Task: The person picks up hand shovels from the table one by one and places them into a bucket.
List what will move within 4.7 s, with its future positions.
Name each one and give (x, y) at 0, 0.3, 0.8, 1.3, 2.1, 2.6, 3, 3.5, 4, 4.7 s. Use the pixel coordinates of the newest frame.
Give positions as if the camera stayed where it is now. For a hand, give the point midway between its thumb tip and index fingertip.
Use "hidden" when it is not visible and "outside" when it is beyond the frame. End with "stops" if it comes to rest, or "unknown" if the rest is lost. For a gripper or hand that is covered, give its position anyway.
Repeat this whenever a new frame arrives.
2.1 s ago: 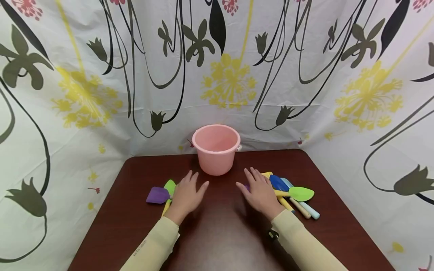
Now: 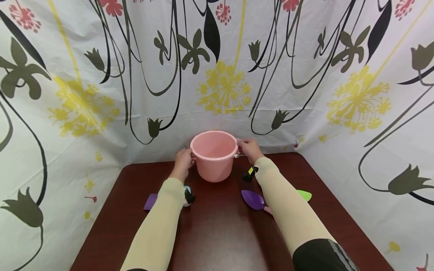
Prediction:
pink plastic bucket: (214, 156) (215, 157) (215, 162) (217, 173) (220, 189) stops
left hand: (197, 150) (196, 150) (194, 154) (195, 167) (195, 183) (195, 184) (195, 185) (193, 193) (190, 203) (189, 206)
right hand: (240, 141) (240, 143) (242, 153) (246, 165) (251, 179) (252, 180) (261, 182) (272, 198) (279, 212) (279, 215)

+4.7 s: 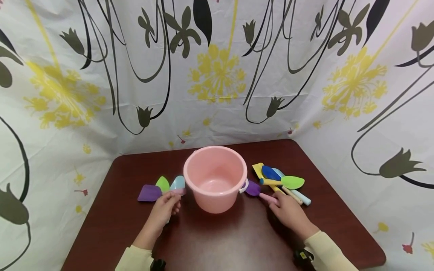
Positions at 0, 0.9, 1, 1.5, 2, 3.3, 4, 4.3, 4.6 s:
pointed purple shovel with pink handle: (260, 193) (269, 162) (268, 158) (237, 160) (221, 177) (221, 181) stops
left hand: (184, 197) (190, 180) stops
right hand: (274, 202) (285, 171) (284, 168) (257, 164) (238, 173) (240, 162) (271, 170) (283, 181) (293, 186)

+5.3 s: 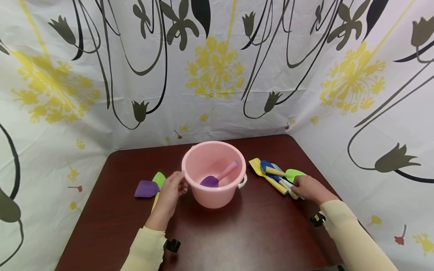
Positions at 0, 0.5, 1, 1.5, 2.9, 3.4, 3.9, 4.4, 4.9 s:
light blue shovel: (286, 181) (286, 182) (286, 182) (282, 181) (275, 155) (240, 158) (226, 165) (220, 177) (219, 179)
right hand: (297, 189) (297, 190) (296, 187) (297, 183) (296, 153) (256, 153) (236, 159) (229, 162) (240, 157)

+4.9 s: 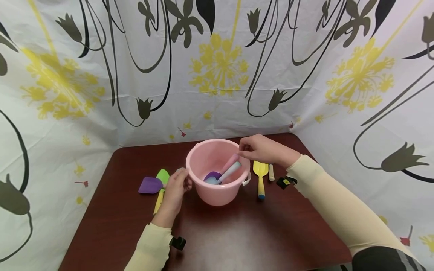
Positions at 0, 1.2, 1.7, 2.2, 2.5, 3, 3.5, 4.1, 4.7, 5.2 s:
green shovel with yellow handle: (298, 171) (298, 171) (293, 159) (293, 167) (288, 162) (273, 138) (256, 132) (237, 140) (224, 153) (225, 166)
right hand: (244, 156) (295, 157) (296, 156) (292, 156) (291, 148) (285, 125) (275, 116) (247, 125) (230, 139) (228, 149)

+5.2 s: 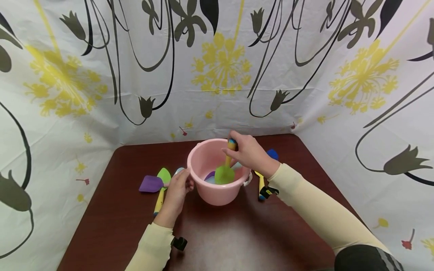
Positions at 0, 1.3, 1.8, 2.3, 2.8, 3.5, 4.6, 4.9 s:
green shovel with yellow handle: (227, 166) (231, 176) stops
yellow square shovel: (262, 179) (262, 179) (262, 179) (262, 179) (262, 179) (264, 177) (268, 172) (275, 157)
right hand: (230, 149) (250, 149) (268, 155) (268, 175) (265, 189) (271, 189) (281, 177) (290, 164)

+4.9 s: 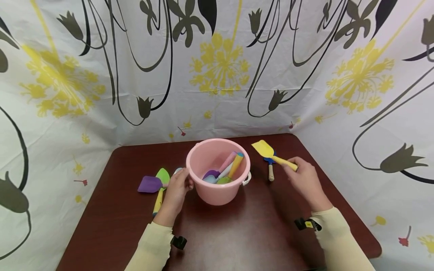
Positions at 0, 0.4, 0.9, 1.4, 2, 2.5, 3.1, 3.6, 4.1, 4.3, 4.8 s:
yellow square shovel: (273, 157) (273, 145) (261, 142) (251, 147) (232, 167) (225, 172) (220, 176) stops
dark blue shovel with wooden handle: (270, 164) (270, 164) (270, 164) (270, 164) (270, 164) (270, 164) (270, 164) (270, 164) (270, 164) (273, 176) (274, 168)
right hand: (288, 164) (291, 152) (282, 148) (271, 149) (244, 160) (234, 165) (242, 157) (274, 168) unknown

